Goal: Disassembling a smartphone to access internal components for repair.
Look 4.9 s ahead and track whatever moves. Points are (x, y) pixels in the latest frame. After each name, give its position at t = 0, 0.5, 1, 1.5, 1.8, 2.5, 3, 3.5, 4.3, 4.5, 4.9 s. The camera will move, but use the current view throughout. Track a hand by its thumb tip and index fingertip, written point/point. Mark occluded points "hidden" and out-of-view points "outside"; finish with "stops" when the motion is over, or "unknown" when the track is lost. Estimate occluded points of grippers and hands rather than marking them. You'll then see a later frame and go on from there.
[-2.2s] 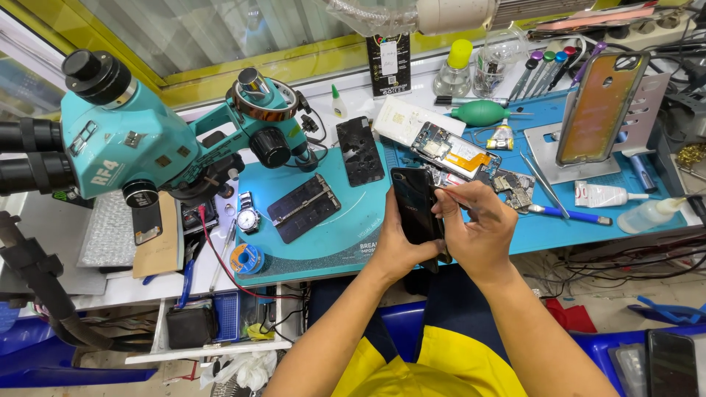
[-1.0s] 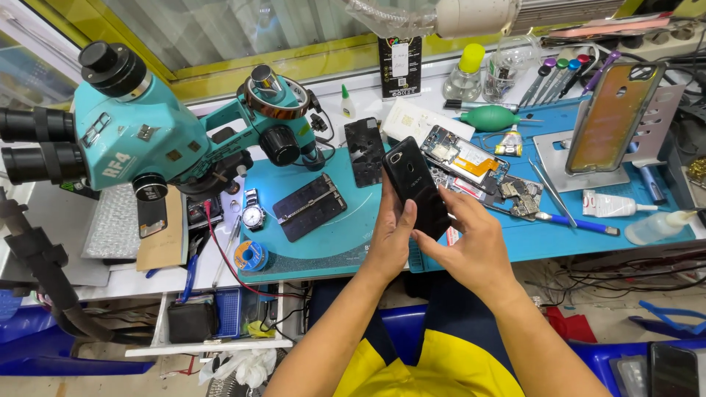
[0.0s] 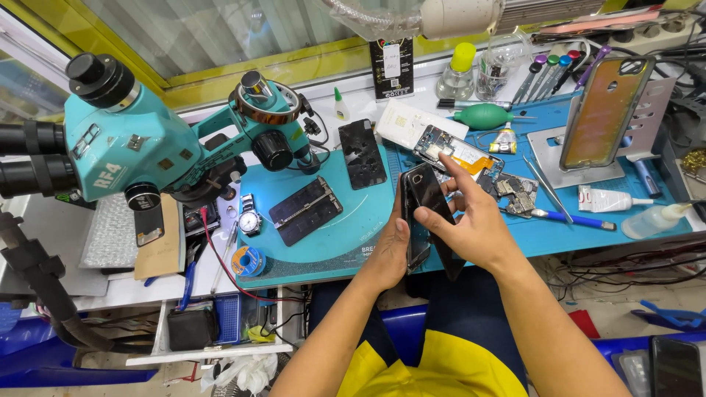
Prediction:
black Oppo smartphone with loose back cover: (426, 214) (432, 225) (420, 230) (425, 220) (412, 203) (419, 220) (398, 230) (405, 221) (399, 220) stops
left hand: (399, 215)/(402, 178) (398, 215)/(409, 180) (405, 217)/(419, 190) (404, 216)/(390, 182) (421, 228)/(394, 184) (415, 247)/(389, 173) (380, 238)/(368, 186) (379, 223)/(385, 178) (377, 229)/(380, 179) (375, 230)/(378, 178) (370, 230)/(376, 179)
right hand: (423, 209)/(446, 155) (443, 177)/(437, 169) (437, 184)/(437, 171) (441, 190)/(474, 147) (430, 211)/(442, 167) (448, 238)/(445, 219) (546, 197)/(541, 189) (506, 176)/(513, 194) (550, 88)/(567, 55) (560, 78)/(560, 70) (577, 73)/(581, 74)

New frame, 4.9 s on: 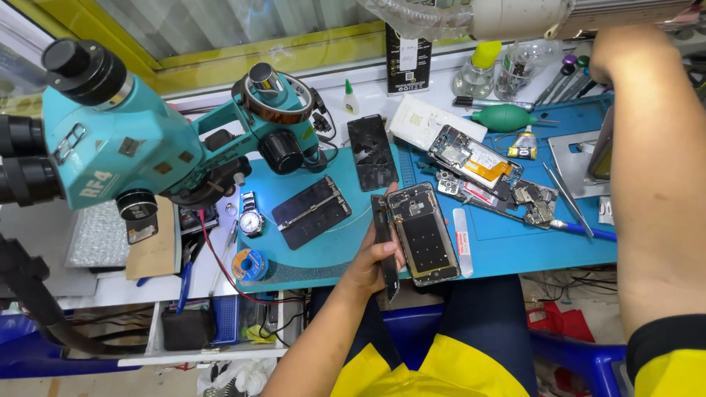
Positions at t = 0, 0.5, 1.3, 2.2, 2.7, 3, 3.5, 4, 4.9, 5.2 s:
black Oppo smartphone with loose back cover: (421, 234) (424, 234) (417, 229) (425, 231) (425, 234) (424, 233) (418, 229) (418, 229) (402, 224) (397, 222)
red-capped precision screwdriver: hidden hidden (491, 183) (465, 216) (462, 216) (456, 216) (428, 206) (433, 197) (488, 217) (470, 227)
left hand: (394, 244)/(397, 184) (397, 241)/(398, 183) (390, 241)/(385, 178) (408, 249)/(400, 186) (410, 247)/(399, 182) (409, 248)/(399, 186) (400, 240)/(394, 198) (397, 237)/(392, 202) (376, 226)/(376, 195) (368, 224)/(370, 197)
right hand: (613, 76)/(615, 76) (604, 68)/(598, 59) (489, 188)/(484, 183) (445, 210)/(459, 201) (445, 209)/(458, 202) (441, 208)/(449, 201) (428, 204)/(433, 199) (421, 200)/(434, 179) (481, 214)/(496, 221) (475, 230)/(472, 223)

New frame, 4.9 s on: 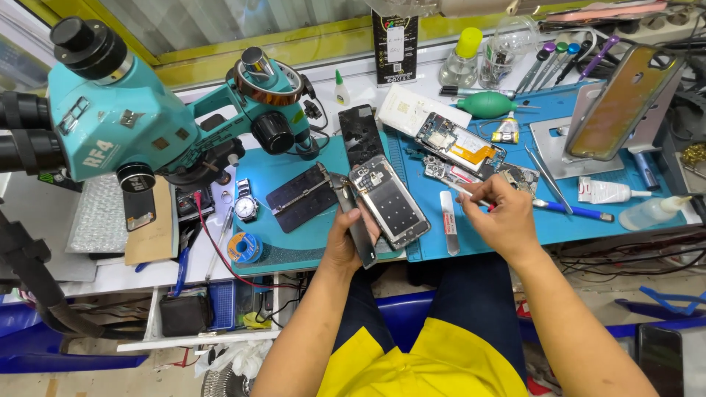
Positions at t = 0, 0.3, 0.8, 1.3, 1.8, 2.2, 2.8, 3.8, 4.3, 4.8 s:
black Oppo smartphone with loose back cover: (387, 203) (384, 204) (391, 205) (389, 206) (392, 208) (408, 206) (408, 207) (408, 214) (412, 216) (416, 212)
red-capped precision screwdriver: (468, 194) (453, 206) (440, 204) (438, 206) (630, 122) (464, 163) (433, 163) (406, 184) (396, 188) (400, 179)
left hand: (362, 205)/(362, 176) (356, 207)/(358, 181) (357, 210)/(361, 194) (354, 211)/(363, 181) (355, 210)/(380, 177) (379, 204)/(387, 180) (385, 211)/(385, 177) (392, 222)/(389, 177) (393, 219)/(391, 192) (393, 212)/(391, 191)
right hand: (464, 195)/(478, 201) (460, 212)/(457, 205) (454, 216)/(436, 197) (462, 223)/(438, 204) (592, 135)/(611, 115) (478, 162)/(466, 138) (425, 172)/(451, 118) (402, 187)/(408, 181) (399, 191)/(406, 190) (398, 180)/(406, 170)

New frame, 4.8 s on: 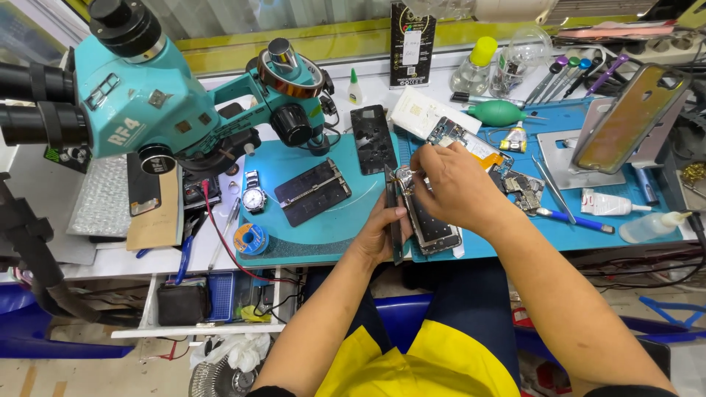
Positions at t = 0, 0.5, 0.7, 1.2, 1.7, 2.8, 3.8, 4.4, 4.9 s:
black Oppo smartphone with loose back cover: (425, 214) (424, 212) (424, 214) (426, 212) (389, 197) (392, 194) (401, 203) (403, 205) (413, 198)
red-capped precision screwdriver: (415, 180) (417, 180) (417, 174) (424, 172) (493, 190) (466, 215) (462, 200) (443, 199) (458, 202)
left hand: (403, 213)/(401, 192) (402, 212)/(400, 193) (403, 209)/(405, 184) (403, 209)/(405, 184) (362, 200)/(362, 172) (359, 193)/(356, 190) (370, 204)/(376, 187) (406, 187)/(386, 176) (356, 202)/(333, 174)
right hand: (412, 181)/(421, 171) (414, 188)/(421, 171) (416, 178)/(424, 171) (422, 176)/(426, 169) (482, 190)/(492, 191) (469, 219)/(476, 220) (482, 220)/(458, 195) (435, 196)/(423, 210) (432, 210)/(433, 204)

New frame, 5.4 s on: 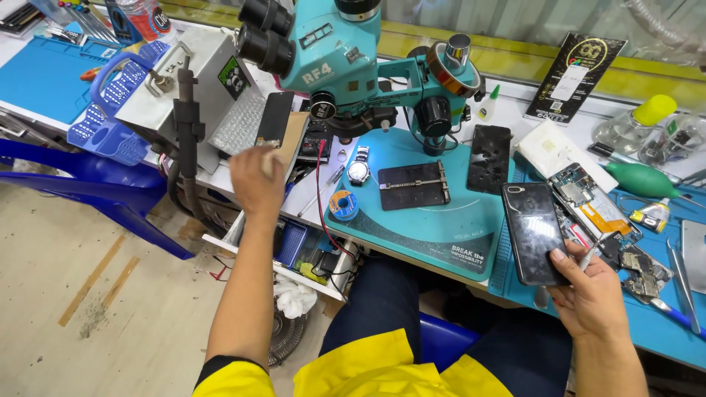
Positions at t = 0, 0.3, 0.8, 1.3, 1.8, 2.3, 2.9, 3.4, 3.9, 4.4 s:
black Oppo smartphone with loose back cover: (536, 233) (546, 235) (580, 240) (575, 245) (567, 251) (542, 237) (528, 235) (522, 232) (527, 233) (524, 221)
red-capped precision screwdriver: (588, 256) (601, 260) (649, 270) (648, 276) (638, 285) (607, 264) (593, 259) (588, 252) (593, 247) (596, 228)
bubble wrap pouch: (239, 122) (242, 120) (419, 262) (449, 234) (449, 234) (449, 234) (449, 234) (449, 234) (449, 234) (458, 244)
black board holder with metal clamp: (414, 185) (414, 185) (414, 185) (421, 188) (423, 182) (262, 202) (152, 129) (147, 121) (146, 114) (144, 116)
left hand: (274, 157)/(273, 147) (231, 147)/(229, 138) (378, 293)/(389, 291) (413, 220)/(419, 175) (418, 211)/(427, 158) (264, 234)/(247, 189) (155, 153)/(144, 113) (126, 147)/(151, 108) (115, 116)/(132, 89) (423, 261)/(433, 255)
right hand: (555, 252)/(563, 245) (565, 257)/(579, 252) (604, 269)/(607, 250) (602, 275)/(606, 255) (592, 280)/(597, 259) (570, 263)/(578, 248) (555, 259)/(559, 241) (547, 254)/(552, 237) (556, 253)/(559, 235) (555, 236)/(552, 218)

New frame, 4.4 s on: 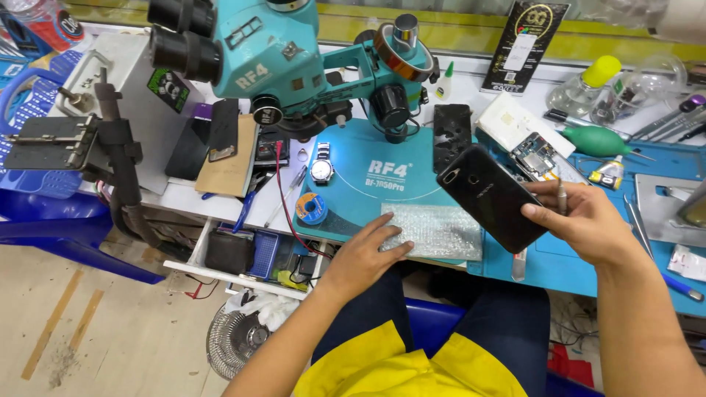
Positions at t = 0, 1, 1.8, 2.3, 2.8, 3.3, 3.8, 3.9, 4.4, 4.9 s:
black Oppo smartphone with loose back cover: (493, 198) (439, 222) (449, 230) (449, 224) (452, 224) (451, 221) (448, 216) (449, 216) (442, 217) (430, 222)
red-capped precision screwdriver: (561, 196) (477, 180) (493, 215) (491, 212) (495, 206) (533, 220) (558, 218) (558, 205) (490, 204) (424, 192)
bubble wrap pouch: (432, 232) (438, 243) (493, 247) stops
left hand: (401, 254)/(410, 246) (419, 249)/(396, 238) (425, 266)/(458, 207) (425, 237)/(450, 200) (423, 235)/(455, 199) (427, 233)/(450, 214) (421, 232)/(437, 232) (420, 231)/(438, 233) (413, 236)/(426, 241) (416, 249)/(417, 249)
right hand: (525, 210)/(520, 191) (466, 209)/(471, 169) (459, 269)/(482, 214) (452, 257)/(483, 219) (459, 256)/(484, 214) (540, 225)/(551, 184) (531, 206)/(524, 197) (527, 211)/(552, 183) (486, 203)/(497, 192) (430, 198)/(422, 167)

